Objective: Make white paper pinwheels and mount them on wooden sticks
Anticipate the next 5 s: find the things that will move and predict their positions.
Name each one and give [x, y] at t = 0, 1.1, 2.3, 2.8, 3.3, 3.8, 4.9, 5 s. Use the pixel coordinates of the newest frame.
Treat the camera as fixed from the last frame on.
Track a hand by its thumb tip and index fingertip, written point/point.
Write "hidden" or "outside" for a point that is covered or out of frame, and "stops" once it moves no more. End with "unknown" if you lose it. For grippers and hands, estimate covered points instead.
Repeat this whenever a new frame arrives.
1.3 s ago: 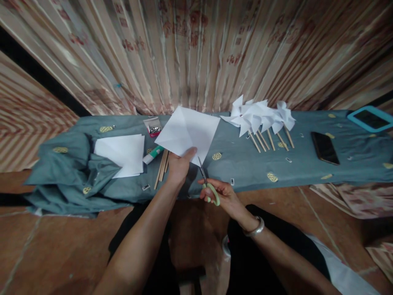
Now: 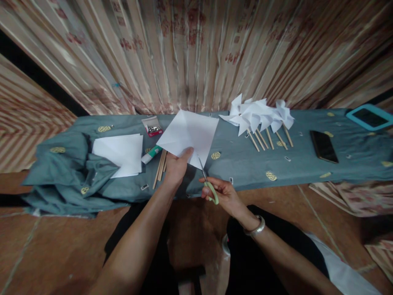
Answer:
creased white paper square: [190, 138] [193, 139] [198, 142] [198, 142] [199, 143] stops
left hand: [194, 148]/[189, 143] [197, 151]/[193, 147] [200, 154]/[196, 151] [200, 154]/[197, 153] [201, 156]/[198, 155] [201, 157]/[199, 157] stops

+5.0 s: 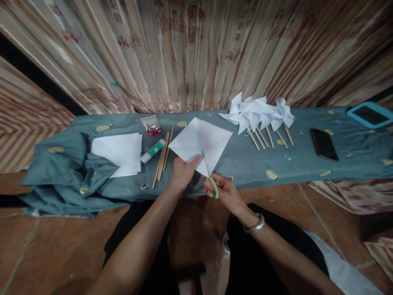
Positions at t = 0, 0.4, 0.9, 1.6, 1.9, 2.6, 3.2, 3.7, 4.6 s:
creased white paper square: [201, 144] [201, 144] [202, 145] [202, 146] [200, 143] [190, 142] [212, 156] [221, 147] [199, 143]
scissors with light green handles: [209, 178] [210, 177] [210, 177] [210, 177] [209, 178] [244, 163] [240, 155] [245, 150] [230, 161]
left hand: [202, 157]/[199, 158] [202, 157]/[199, 159] [204, 157]/[200, 160] [203, 158]/[200, 160] [201, 156]/[198, 156] [193, 155]/[187, 146] [203, 161]/[199, 163] [198, 150]/[197, 150] [190, 144]/[186, 139]
right hand: [205, 182]/[202, 184] [204, 183]/[202, 184] [204, 182]/[202, 184] [202, 183]/[201, 182] [204, 183]/[200, 183] [242, 167]/[232, 163] [227, 162]/[232, 159] [233, 150]/[236, 149] [219, 166]/[221, 159]

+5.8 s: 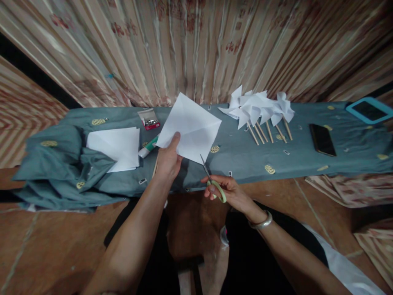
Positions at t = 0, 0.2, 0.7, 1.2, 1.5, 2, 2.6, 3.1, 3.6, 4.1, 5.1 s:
creased white paper square: [190, 129] [190, 130] [190, 130] [189, 131] [191, 131] [190, 131] [193, 133] [196, 135] [198, 137] [200, 138] [201, 139]
left hand: [179, 133]/[176, 127] [181, 133]/[178, 127] [180, 134]/[177, 127] [180, 134]/[177, 127] [181, 135]/[178, 128] [182, 135]/[179, 129] [185, 136]/[180, 129] [187, 138]/[183, 131] [189, 139]/[183, 130] [190, 140]/[187, 134] [192, 142]/[189, 138]

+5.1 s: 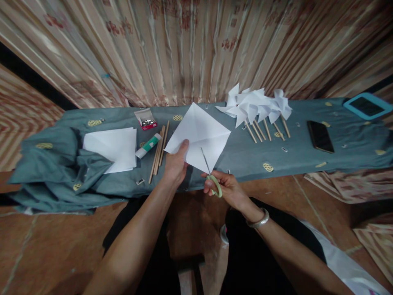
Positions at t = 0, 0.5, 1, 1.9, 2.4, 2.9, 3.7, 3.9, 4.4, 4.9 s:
creased white paper square: [198, 138] [200, 139] [200, 139] [200, 139] [190, 135] [199, 142] [213, 169] [213, 170] [220, 153] [220, 140]
scissors with light green handles: [211, 175] [211, 175] [211, 174] [211, 174] [213, 185] [244, 162] [238, 155] [239, 156] [247, 149] [245, 142]
left hand: [189, 141]/[186, 137] [191, 142]/[189, 138] [191, 142]/[189, 139] [190, 141]/[188, 138] [182, 137]/[177, 131] [190, 141]/[185, 136] [208, 162]/[203, 158] [209, 164]/[204, 160] [199, 146]/[206, 151] [196, 143]/[209, 148]
right hand: [206, 182]/[201, 180] [206, 181]/[202, 181] [206, 181]/[202, 180] [205, 181]/[202, 180] [210, 195]/[206, 192] [239, 171]/[231, 165] [227, 168]/[230, 157] [228, 170]/[230, 159] [234, 157]/[236, 150] [232, 142]/[236, 142]

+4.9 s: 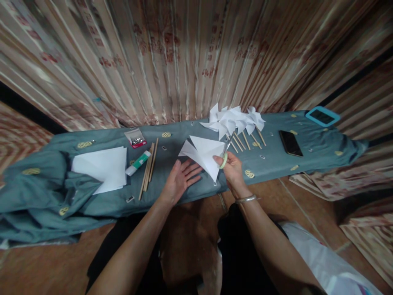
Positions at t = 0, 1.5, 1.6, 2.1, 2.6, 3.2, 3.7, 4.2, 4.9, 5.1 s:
creased white paper square: [204, 154] [172, 153] [170, 150] [154, 150] [152, 148] [161, 149] [163, 150] [162, 149] [163, 150] [165, 151]
scissors with light green handles: [225, 155] [202, 166] [201, 166] [183, 182] [174, 200] [176, 198] stops
right hand: [213, 156]/[218, 154] [190, 171]/[195, 169] [189, 168]/[194, 166] [176, 183]/[175, 183] [164, 209]/[166, 203] [169, 206]/[168, 203] [169, 205]/[168, 201] stops

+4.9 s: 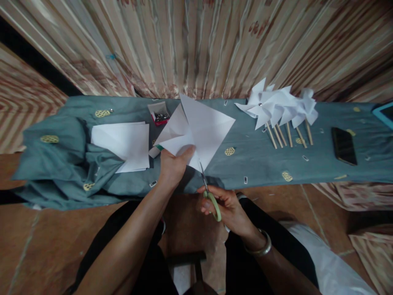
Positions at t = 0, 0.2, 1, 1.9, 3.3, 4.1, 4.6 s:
creased white paper square: [195, 133] [197, 135] [199, 138] [201, 139] [203, 143] stops
left hand: [195, 147]/[191, 145] [196, 149]/[192, 146] [199, 151]/[193, 148] [200, 153]/[196, 151] [202, 154]/[197, 151] stops

